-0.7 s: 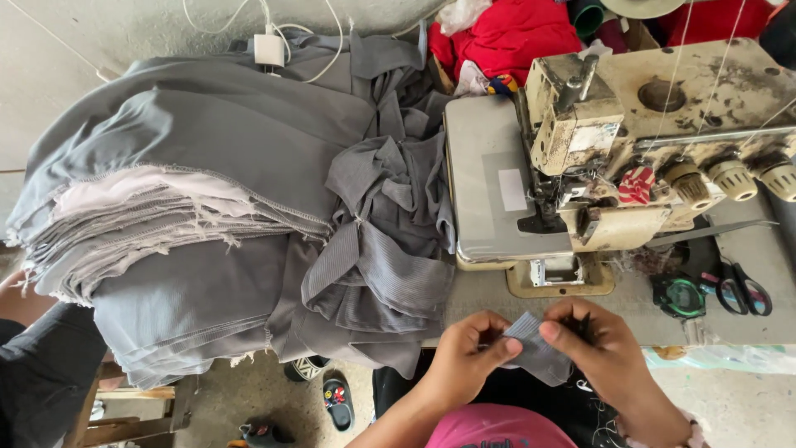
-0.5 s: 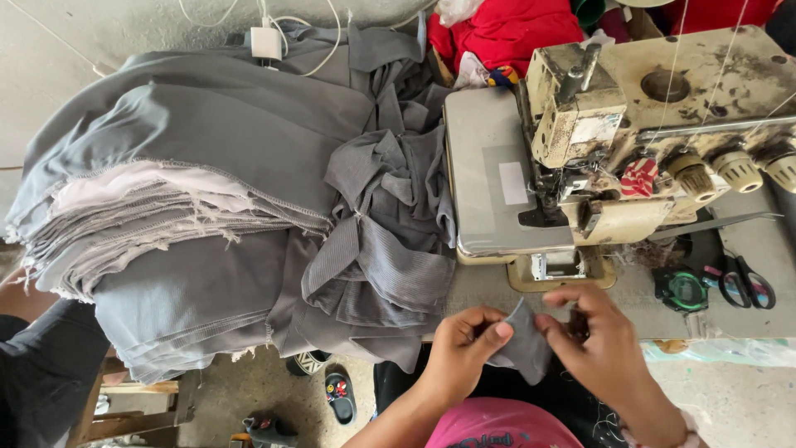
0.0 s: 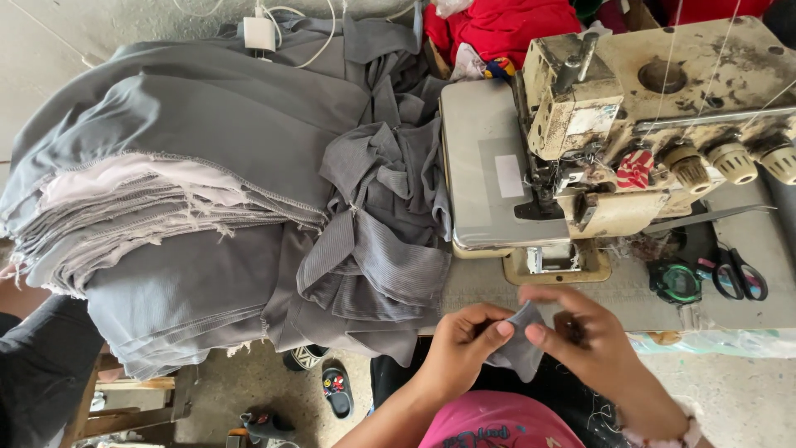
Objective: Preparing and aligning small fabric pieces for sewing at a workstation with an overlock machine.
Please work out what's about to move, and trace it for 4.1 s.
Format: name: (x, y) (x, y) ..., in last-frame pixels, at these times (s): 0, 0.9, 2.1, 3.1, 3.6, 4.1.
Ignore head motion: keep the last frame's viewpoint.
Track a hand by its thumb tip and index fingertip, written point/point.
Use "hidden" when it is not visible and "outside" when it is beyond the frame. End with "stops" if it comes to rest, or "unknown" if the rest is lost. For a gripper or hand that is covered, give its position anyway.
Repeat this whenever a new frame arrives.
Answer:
small gray ribbed fabric piece: (520, 342) (513, 318) (516, 316) (518, 360) (511, 332) (506, 333)
small black thread snips: (567, 327) (550, 335) hidden (562, 331) (551, 319) (529, 319)
left hand: (511, 324)/(517, 323) (490, 316)/(480, 296) (502, 327)/(495, 301) (518, 352)/(510, 336) (492, 312)/(496, 320) (493, 314)/(496, 331)
right hand: (533, 332)/(536, 298) (529, 340)/(530, 307) (531, 336)/(530, 323) (531, 345)/(519, 322) (532, 330)/(542, 299) (529, 327)/(529, 310)

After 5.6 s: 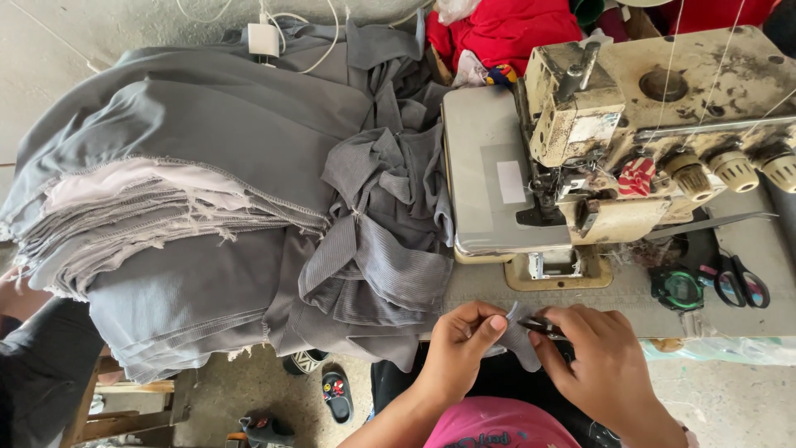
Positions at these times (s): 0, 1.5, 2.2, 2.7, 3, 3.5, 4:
small gray ribbed fabric piece: (519, 339) (511, 338) (519, 338) (518, 338) (518, 338) (518, 339) (533, 349)
small black thread snips: (546, 329) (554, 338) (553, 329) (548, 328) (548, 329) (546, 329) (558, 353)
left hand: (503, 318)/(506, 327) (506, 320)/(505, 331) (507, 318)/(507, 327) (505, 319)/(506, 326) (506, 319)/(507, 327) (508, 321)/(507, 329) (522, 332)/(515, 344)
right hand: (538, 335)/(543, 322) (534, 344)/(539, 335) (544, 336)/(546, 319) (540, 335)/(541, 322) (540, 336)/(542, 321) (539, 335)/(539, 319) (538, 353)/(550, 350)

